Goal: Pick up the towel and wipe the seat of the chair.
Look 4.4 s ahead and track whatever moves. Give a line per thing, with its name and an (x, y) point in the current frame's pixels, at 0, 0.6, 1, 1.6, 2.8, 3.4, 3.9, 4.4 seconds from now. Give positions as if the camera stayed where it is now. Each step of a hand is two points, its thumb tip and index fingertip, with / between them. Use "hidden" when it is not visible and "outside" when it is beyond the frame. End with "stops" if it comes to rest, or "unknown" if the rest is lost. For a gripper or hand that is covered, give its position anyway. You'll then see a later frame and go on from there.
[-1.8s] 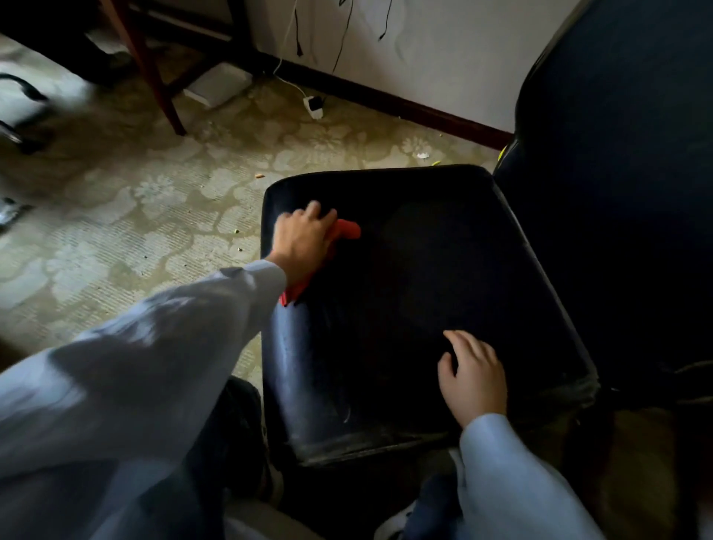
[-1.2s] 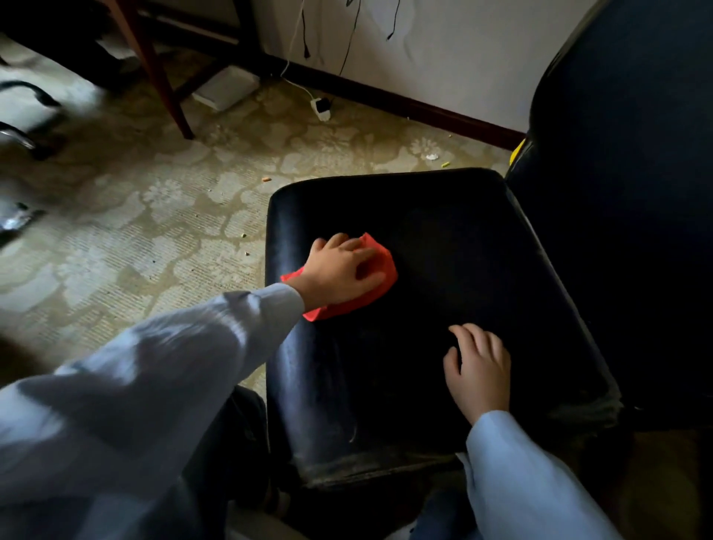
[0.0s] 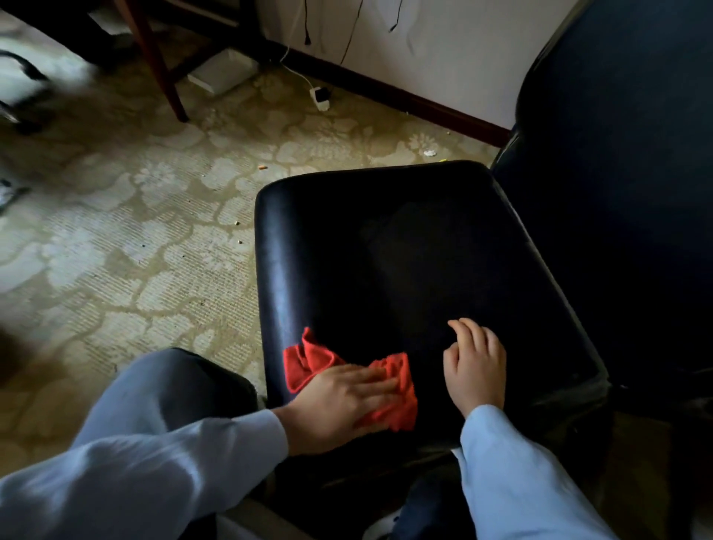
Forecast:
red towel: (351, 381) (325, 193) (348, 225) (362, 346) (390, 253) (408, 232) (406, 201) (417, 273)
left hand: (387, 423)/(395, 402) (348, 188)/(339, 170) (387, 229)/(384, 211) (401, 380)/(412, 365) (433, 269)/(438, 247) (438, 200)/(442, 202) (442, 213)/(443, 192) (453, 302)/(465, 279)
right hand: (457, 345)/(452, 329) (439, 339)/(450, 319) (431, 339)/(444, 322) (437, 341)/(441, 315) (487, 315)/(502, 288) (493, 317)/(503, 289) (490, 315)/(500, 291) (484, 317)/(492, 302)

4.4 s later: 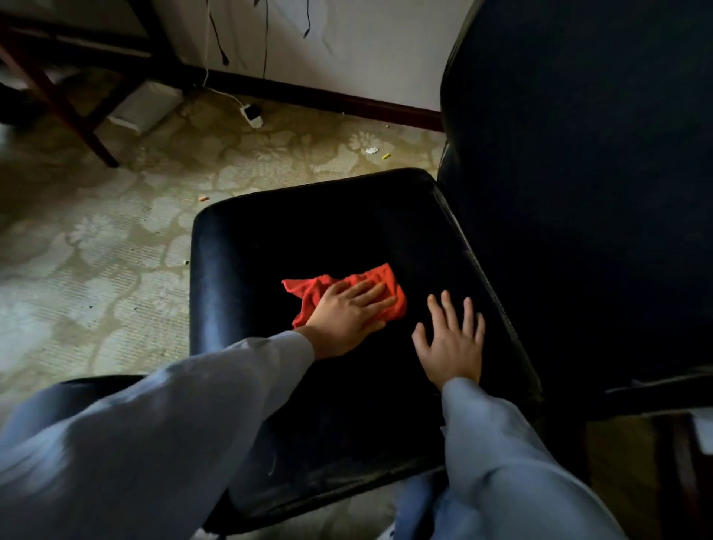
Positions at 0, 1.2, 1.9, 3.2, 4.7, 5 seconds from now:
red towel: (345, 295) (374, 249) (365, 199) (382, 267) (395, 220) (388, 206)
left hand: (384, 319)/(395, 290) (412, 270)/(421, 249) (367, 153)/(372, 162) (414, 294)/(433, 276) (454, 226)/(458, 216) (423, 193)/(428, 176)
right hand: (418, 327)/(429, 306) (421, 328)/(433, 308) (431, 315)/(442, 286) (430, 316)/(441, 293) stops

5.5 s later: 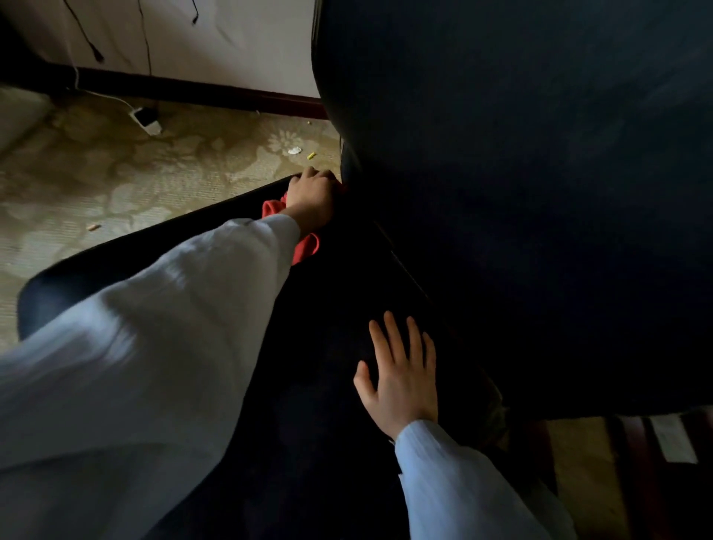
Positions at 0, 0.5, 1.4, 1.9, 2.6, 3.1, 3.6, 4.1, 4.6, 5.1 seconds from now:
red towel: (294, 223) (312, 231) (319, 258) (314, 242) (308, 240) (321, 258) (310, 266) (357, 306) (339, 279) (380, 322)
left hand: (343, 195)/(340, 185) (367, 236)/(380, 224) (387, 262)/(396, 250) (369, 237)/(370, 222) (364, 232)/(368, 213) (392, 258)/(395, 245) (371, 269)/(376, 239) (430, 312)/(437, 296) (399, 279)/(401, 260) (454, 331)/(464, 319)
right hand: (363, 364)/(376, 328) (362, 367)/(376, 328) (363, 363)/(375, 326) (365, 360)/(374, 322) (367, 358)/(374, 323) (365, 360)/(374, 324) (383, 356)/(383, 330) (419, 382)/(413, 338) (434, 403)/(421, 344) (439, 417)/(425, 350)

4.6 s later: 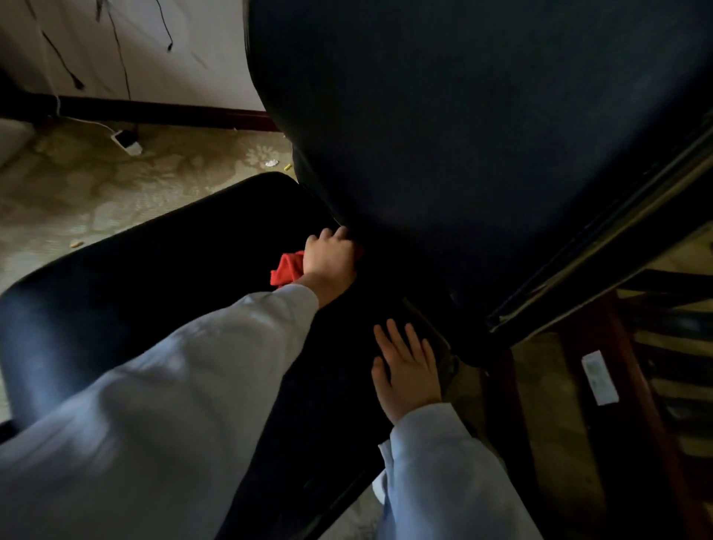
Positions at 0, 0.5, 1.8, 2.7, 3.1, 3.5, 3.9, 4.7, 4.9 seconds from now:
red towel: (301, 265) (339, 301) (360, 334) (253, 281) (294, 362) outside (169, 361) outside (210, 418)
left hand: (355, 261)/(357, 246) (404, 303)/(414, 293) (415, 357)/(443, 344) (305, 280)/(300, 252) (342, 392)/(353, 350) outside (192, 318)/(194, 290) outside/(241, 517) (230, 358)/(233, 354)
right hand: (381, 361)/(376, 317) (384, 371)/(378, 322) (394, 419)/(392, 394) (387, 399)/(394, 365) (391, 411)/(401, 368) (348, 467)/(353, 409) (334, 485)/(347, 416) (337, 475)/(342, 418) (339, 473)/(342, 418)

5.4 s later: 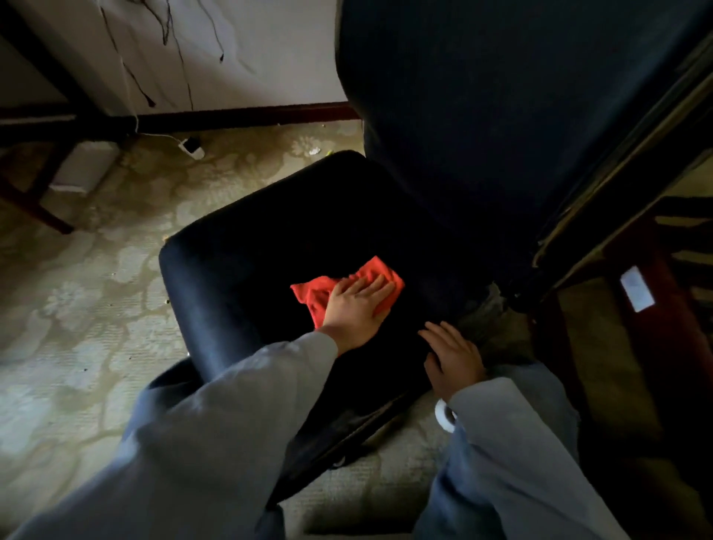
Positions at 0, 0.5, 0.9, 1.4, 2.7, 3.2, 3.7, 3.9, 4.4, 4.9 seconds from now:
red towel: (348, 292) (338, 342) (402, 271) (414, 320) (437, 313) (398, 316) (444, 321) (431, 329) (342, 351) (369, 360)
left hand: (388, 305)/(392, 277) (389, 341)/(406, 339) (434, 268)/(440, 252) (438, 353)/(464, 332) (488, 336)/(508, 323) (433, 346)/(450, 335) (489, 351)/(514, 332) (463, 368)/(496, 350) (376, 386)/(403, 369) (413, 385)/(437, 355)
right hand: (429, 351)/(418, 327) (424, 395)/(426, 367) (454, 375)/(478, 349) (441, 376)/(462, 351) (469, 378)/(478, 353) (474, 382)/(482, 362) (486, 375)/(497, 358) (482, 379)/(490, 358) (452, 392)/(469, 358) (448, 401)/(453, 356)

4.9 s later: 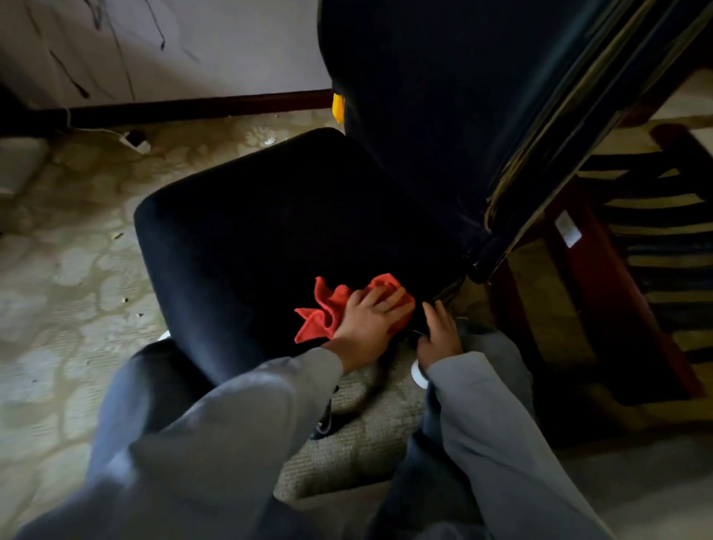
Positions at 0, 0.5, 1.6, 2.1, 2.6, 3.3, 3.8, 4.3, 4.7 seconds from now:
red towel: (352, 308) (288, 340) (245, 360) (314, 364) (289, 382) (277, 387) (254, 410) (271, 381) (254, 417)
left hand: (394, 325)/(413, 297) (311, 378)/(336, 365) (287, 377)/(301, 342) (357, 399)/(365, 361) (335, 402)/(354, 355) (331, 385)/(344, 344) (289, 414)/(312, 381) (275, 386)/(289, 356) (271, 438)/(300, 415)
right hand: (426, 336)/(426, 299) (396, 355)/(382, 314) (392, 368)/(356, 322) (406, 368)/(391, 323) (402, 378)/(378, 335) (398, 387)/(374, 339) (400, 388)/(375, 340) (343, 418)/(324, 362) (345, 413)/(324, 363)

